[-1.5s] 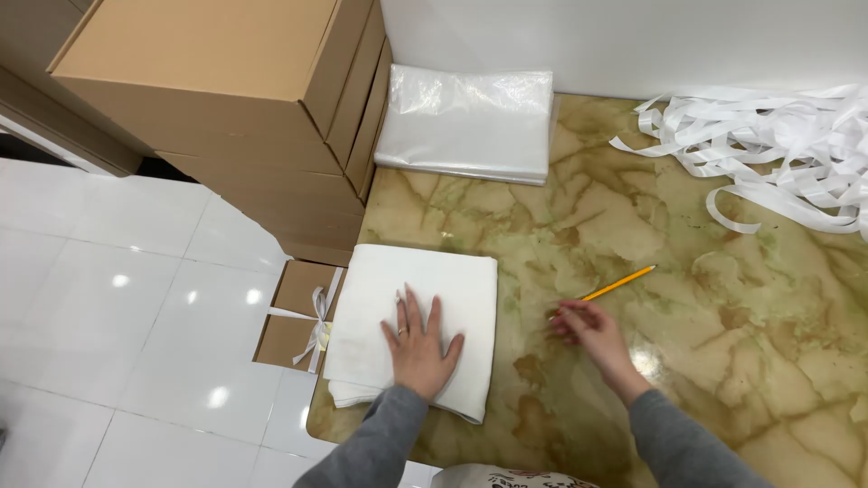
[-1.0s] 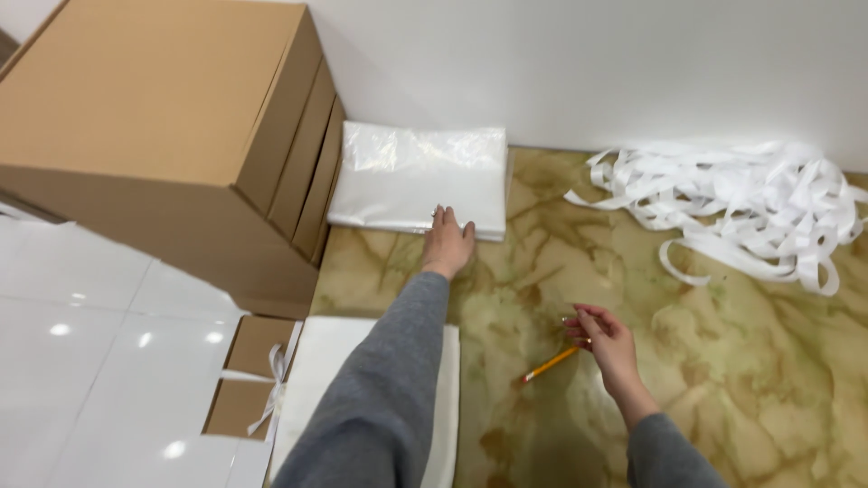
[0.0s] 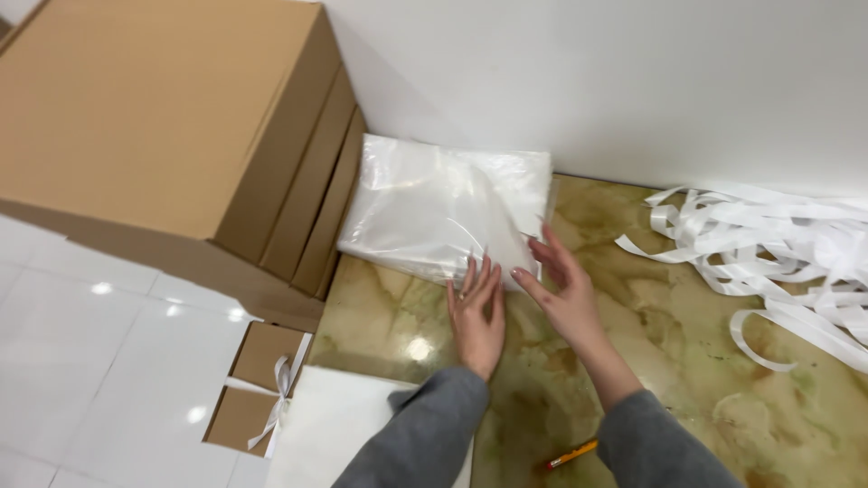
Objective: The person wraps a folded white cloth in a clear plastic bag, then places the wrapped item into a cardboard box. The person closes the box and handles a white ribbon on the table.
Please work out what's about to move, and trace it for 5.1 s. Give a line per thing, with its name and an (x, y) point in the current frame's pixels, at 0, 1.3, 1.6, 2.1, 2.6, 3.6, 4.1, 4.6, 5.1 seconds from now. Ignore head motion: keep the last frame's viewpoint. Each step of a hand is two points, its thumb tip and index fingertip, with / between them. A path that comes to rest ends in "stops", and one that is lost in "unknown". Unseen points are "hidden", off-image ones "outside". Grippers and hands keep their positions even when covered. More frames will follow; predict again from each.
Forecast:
clear plastic bag: (441, 217) (405, 398) outside (402, 432) (624, 469) outside (716, 473) (716, 479) (718, 485)
left hand: (503, 288)/(501, 266) outside/(323, 454) outside outside outside outside outside outside outside
right hand: (512, 274)/(545, 228) (507, 253)/(461, 226) (449, 298)/(461, 276) (497, 350)/(505, 347) outside outside outside outside outside

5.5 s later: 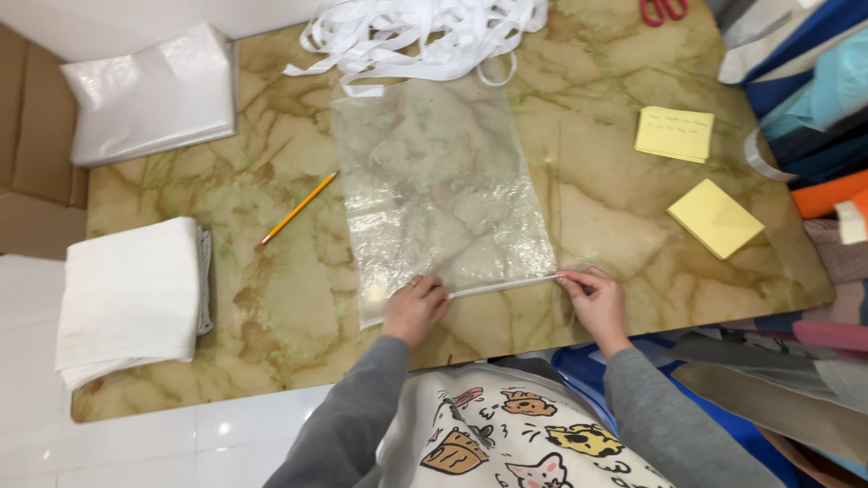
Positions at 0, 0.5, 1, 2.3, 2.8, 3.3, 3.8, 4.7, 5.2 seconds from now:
folded white cloth: (133, 298) (133, 298) (133, 298) (133, 298) (129, 300) (128, 301) (248, 306) (549, 323) (541, 314)
clear plastic bag: (441, 199) (444, 192) (445, 168) (445, 168) (445, 168) (445, 168) (445, 168) (444, 155) (449, 163)
left hand: (449, 299)/(442, 297) (366, 318)/(362, 319) (385, 331)/(367, 300) (148, 386)/(165, 373) (53, 356)/(54, 356) (82, 332)/(90, 334) (171, 310)/(201, 305) (431, 265)/(428, 233) (450, 266)/(448, 239)
right hand: (561, 278)/(559, 270) (557, 278)/(558, 266) (568, 273)/(565, 242) (245, 273)/(245, 248) (141, 272)/(209, 271) (117, 285)/(177, 283) (303, 304)/(322, 289) (598, 356)/(593, 344) (597, 337)/(597, 319)

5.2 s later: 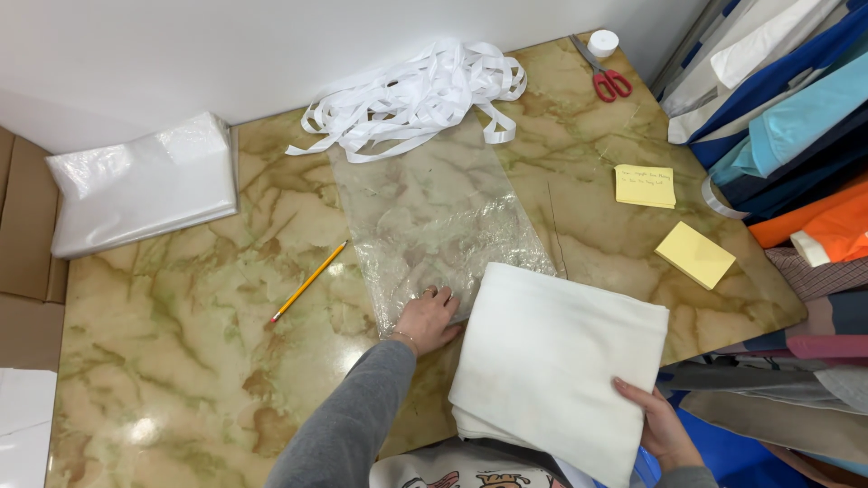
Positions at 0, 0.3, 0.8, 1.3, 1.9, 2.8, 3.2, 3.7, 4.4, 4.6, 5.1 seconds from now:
folded white cloth: (559, 366) (564, 376) (558, 383) (576, 360) (565, 336) (527, 318) (544, 329) (541, 325) (493, 321) (484, 303) (442, 253)
clear plastic bag: (441, 228) (440, 226) (455, 226) (458, 230) (458, 230) (410, 254) (431, 245) (484, 244) (478, 228) (472, 230) (462, 258)
left hand: (459, 328)/(453, 301) (460, 321)/(454, 305) (485, 282)/(482, 285) (469, 326)/(469, 317) (450, 331)/(443, 330) (496, 318)/(489, 291) (562, 235)/(569, 232) (478, 335)/(501, 314) (454, 342)/(458, 337) (453, 347)/(455, 336) (435, 390)/(441, 373)
right hand: (615, 383)/(609, 364) (617, 394)/(606, 376) (614, 405)/(608, 387) (632, 380)/(624, 363) (615, 361)/(610, 346) (563, 345)/(556, 330) (567, 360)/(564, 345) (569, 368)/(557, 352) (535, 359)/(524, 342) (513, 346)/(515, 319) (463, 298)/(472, 276)

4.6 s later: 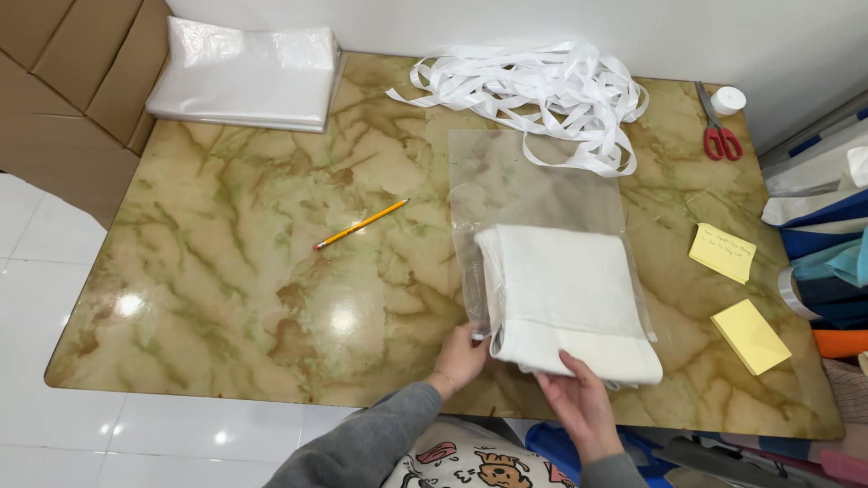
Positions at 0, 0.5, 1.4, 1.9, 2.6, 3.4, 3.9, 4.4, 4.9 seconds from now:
folded white cloth: (566, 301) (539, 239) (526, 188) (522, 214) (522, 214) (522, 214) (522, 214) (522, 214) (496, 322)
clear plastic bag: (545, 233) (531, 254) (524, 254) (523, 254) (512, 260) (498, 283) (506, 277) (504, 280) (492, 335)
left hand: (493, 335)/(495, 326) (467, 368)/(477, 354) (450, 358)/(456, 366) (441, 362)/(435, 382) (429, 376)/(430, 387) (378, 372)/(370, 387) (398, 307)/(431, 274) (384, 311)/(420, 298) (361, 375)/(362, 380)
right hand: (560, 355)/(566, 331) (526, 292)/(538, 275) (532, 248)/(540, 237) (557, 367)/(564, 360) (433, 361)/(428, 381) (588, 385)/(583, 414) (590, 329)/(584, 301) (573, 351)/(550, 329) (567, 441)/(557, 430)

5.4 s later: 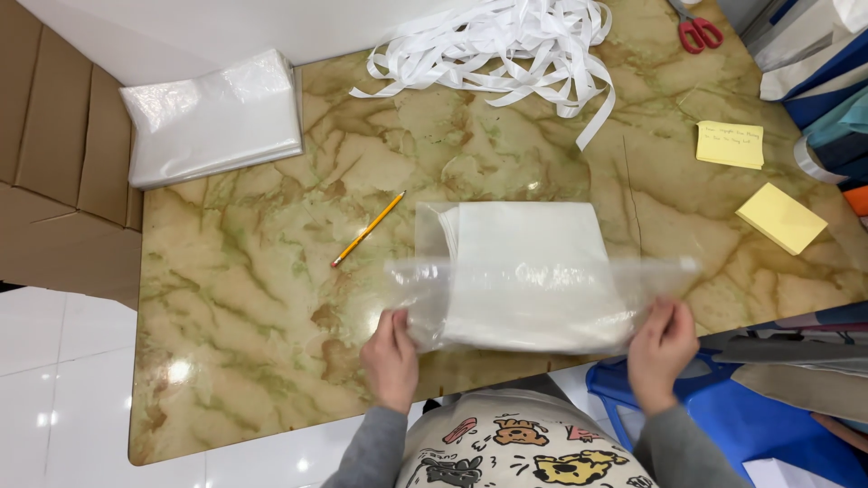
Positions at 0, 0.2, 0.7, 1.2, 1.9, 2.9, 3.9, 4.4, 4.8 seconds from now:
folded white cloth: (526, 275) (526, 275) (526, 275) (526, 275) (526, 275) (526, 275) (526, 275) (516, 266) (505, 256)
clear plastic bag: (526, 282) (517, 277) (514, 274) (511, 272) (508, 259) (506, 257) (501, 265) (504, 268) (499, 258)
left hand: (399, 316)/(409, 322) (416, 314)/(418, 330) (425, 297)/(425, 304) (412, 293)/(417, 301) (509, 287)/(496, 250) (438, 283)/(416, 255) (413, 262)/(420, 269) (437, 271)/(422, 270) (426, 259)/(413, 254)
right hand: (669, 300)/(651, 315) (613, 287)/(610, 297) (613, 256)/(612, 268) (612, 242)/(606, 257) (600, 237)/(635, 219) (545, 272)/(557, 238) (566, 257)/(590, 228) (576, 253)/(591, 253) (571, 242)/(586, 237)

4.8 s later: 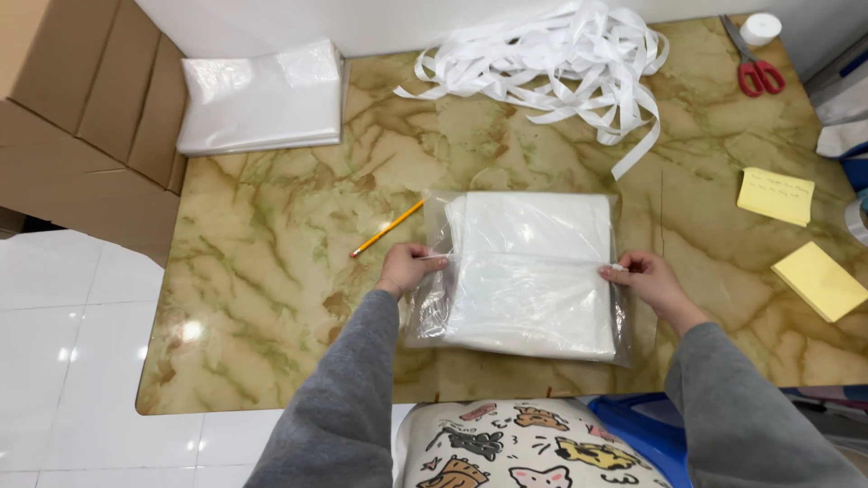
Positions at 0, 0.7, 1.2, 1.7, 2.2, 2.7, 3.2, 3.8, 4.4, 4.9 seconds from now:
folded white cloth: (529, 275) (556, 308) (524, 329) (509, 333) (494, 334) (506, 335) (517, 334) (509, 332) stops
clear plastic bag: (522, 277) (542, 309) (514, 328) (497, 333) (483, 334) (493, 337) stops
left hand: (449, 266)/(437, 259) (434, 310)/(430, 316) (397, 310)/(398, 302) (405, 384)/(410, 391) (396, 412)/(397, 417) (403, 315)/(404, 323) (407, 314)/(410, 323) (409, 273)/(385, 262) (492, 292)/(481, 254) (396, 311)/(388, 306)
right hand: (599, 272)/(616, 269) (627, 305)/(630, 310) (618, 269)/(616, 267) (425, 235)/(431, 229) (417, 204)/(416, 201) (621, 342)/(616, 347) (596, 334)/(604, 341) (593, 283)/(612, 270) (502, 289)/(510, 258) (586, 315)/(610, 308)

